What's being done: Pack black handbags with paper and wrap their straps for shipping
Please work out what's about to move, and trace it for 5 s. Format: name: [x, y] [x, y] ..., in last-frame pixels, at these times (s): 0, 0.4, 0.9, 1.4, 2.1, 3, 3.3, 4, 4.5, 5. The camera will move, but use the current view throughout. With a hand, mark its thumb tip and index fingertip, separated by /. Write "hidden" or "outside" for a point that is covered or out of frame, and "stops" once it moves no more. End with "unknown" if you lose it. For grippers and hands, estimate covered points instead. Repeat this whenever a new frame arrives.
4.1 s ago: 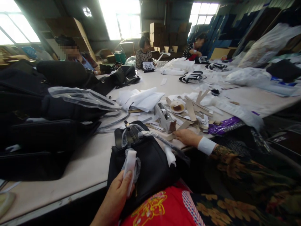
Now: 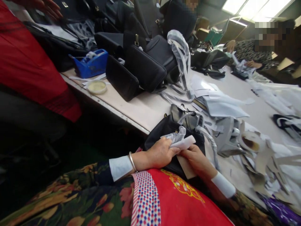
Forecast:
coiled handbag strap in white wrapping: [179, 139] [180, 140] [180, 140] [182, 141] [183, 142] [173, 144] [175, 143] [180, 141] [176, 144] [177, 143]
brown and white paper strip: [185, 164] [182, 164] [178, 164] [174, 164] hidden [179, 166] [183, 165] [191, 162] [188, 157] [185, 156]
left hand: [180, 149]/[177, 149] [180, 150]/[176, 151] [179, 150]/[177, 146] [180, 151]/[175, 151] [184, 157]/[179, 145] [181, 155]/[177, 153] [179, 156]/[177, 155] [179, 149]/[176, 151] [183, 148]/[175, 154] [180, 147]/[173, 155]
right hand: [176, 150]/[173, 149] [181, 151]/[174, 150] [180, 154]/[175, 146] [177, 144]/[175, 142] [179, 142]/[178, 142] [174, 147]/[174, 149] [170, 154]/[172, 155] [196, 143]/[188, 132] [191, 153]/[182, 152] [183, 151]/[176, 141]

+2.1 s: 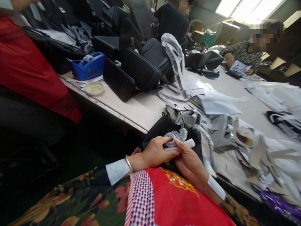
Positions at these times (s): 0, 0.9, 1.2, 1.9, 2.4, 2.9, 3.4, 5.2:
coiled handbag strap in white wrapping: [179, 139] [169, 141] [171, 140] [175, 138] [172, 141] [173, 140] [171, 141] [174, 145]
brown and white paper strip: hidden [175, 162] [178, 161] [186, 158] [182, 153] [180, 152] [178, 154] [182, 167]
left hand: [179, 153]/[175, 143] [177, 152]/[173, 151] [175, 153]/[174, 152] [175, 146]/[172, 149] [178, 144]/[171, 151] [175, 144]/[170, 152] [176, 146]/[170, 153] [175, 153]/[171, 154]
right hand: [174, 139]/[173, 139] [170, 145]/[170, 146] [166, 151]/[168, 152] [190, 139]/[182, 129] [185, 149]/[177, 149] [178, 148]/[171, 138] [176, 144]/[175, 143] [178, 155]/[168, 140]

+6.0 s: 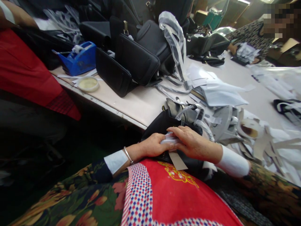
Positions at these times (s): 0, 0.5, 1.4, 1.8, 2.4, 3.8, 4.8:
coiled handbag strap in white wrapping: [170, 138] [168, 138] [175, 134] [172, 138] [170, 137] [170, 140] [179, 135]
brown and white paper strip: [177, 159] [178, 160] [180, 155] [174, 142] [171, 141] [171, 141] [180, 139]
left hand: [175, 145]/[173, 149] [174, 147]/[171, 150] [176, 139]/[172, 145] [177, 145]/[171, 148] [176, 144]/[171, 149] [178, 147]/[169, 149] [179, 142]/[172, 144]
right hand: [175, 144]/[167, 132] [169, 140]/[171, 140] [187, 145]/[177, 141] [177, 138]/[174, 142] [172, 136]/[171, 138] [174, 149]/[174, 144] unknown

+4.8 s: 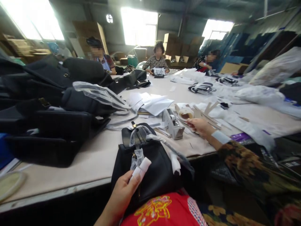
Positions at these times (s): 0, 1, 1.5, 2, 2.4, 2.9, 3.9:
coiled handbag strap in white wrapping: [140, 165] [139, 169] [136, 169] [137, 168] [138, 166] [133, 165] [135, 165]
brown and white paper strip: [142, 168] [140, 173] [140, 172] [141, 172] [141, 170] [134, 167] [131, 164]
left hand: [140, 174]/[141, 179] [140, 174]/[141, 180] [141, 178]/[139, 181] [142, 179]/[139, 178] [141, 178]/[138, 178] [135, 174]/[136, 181] [133, 174]/[131, 177]

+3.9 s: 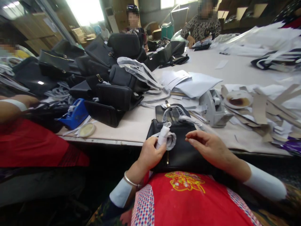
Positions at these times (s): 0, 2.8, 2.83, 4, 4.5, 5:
brown and white paper strip: [163, 135] hidden hidden [159, 136] [158, 137] [156, 139]
white packing sheet: [200, 83] [229, 128] [218, 128] hidden hidden hidden
left hand: [164, 143]/[162, 145] [197, 128]/[203, 122] [189, 126]/[199, 124] [166, 138]/[166, 137] unknown
right hand: [188, 140]/[185, 139] [275, 131]/[263, 134] [257, 131]/[251, 134] unknown

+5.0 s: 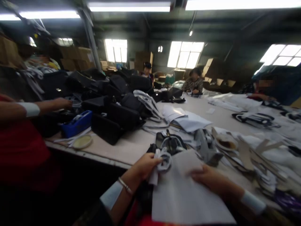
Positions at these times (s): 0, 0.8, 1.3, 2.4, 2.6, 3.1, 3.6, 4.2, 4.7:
coiled handbag strap in white wrapping: [160, 164] [164, 169] [162, 170] [162, 169] [161, 169] [161, 172] [159, 174] stops
brown and white paper strip: [156, 164] [160, 168] [158, 168] [158, 168] [158, 169] [157, 172] [155, 175] stops
white packing sheet: hidden [178, 174] [179, 173] [176, 170] [175, 170] [174, 170] [174, 171] [173, 178] [177, 184]
left hand: [166, 160]/[164, 162] [161, 176]/[161, 172] [157, 183]/[156, 180] [156, 181]/[155, 174] [153, 185]/[155, 174] [151, 181]/[145, 197] [148, 192]/[144, 197] [145, 176]/[144, 179] [158, 155]/[155, 153]

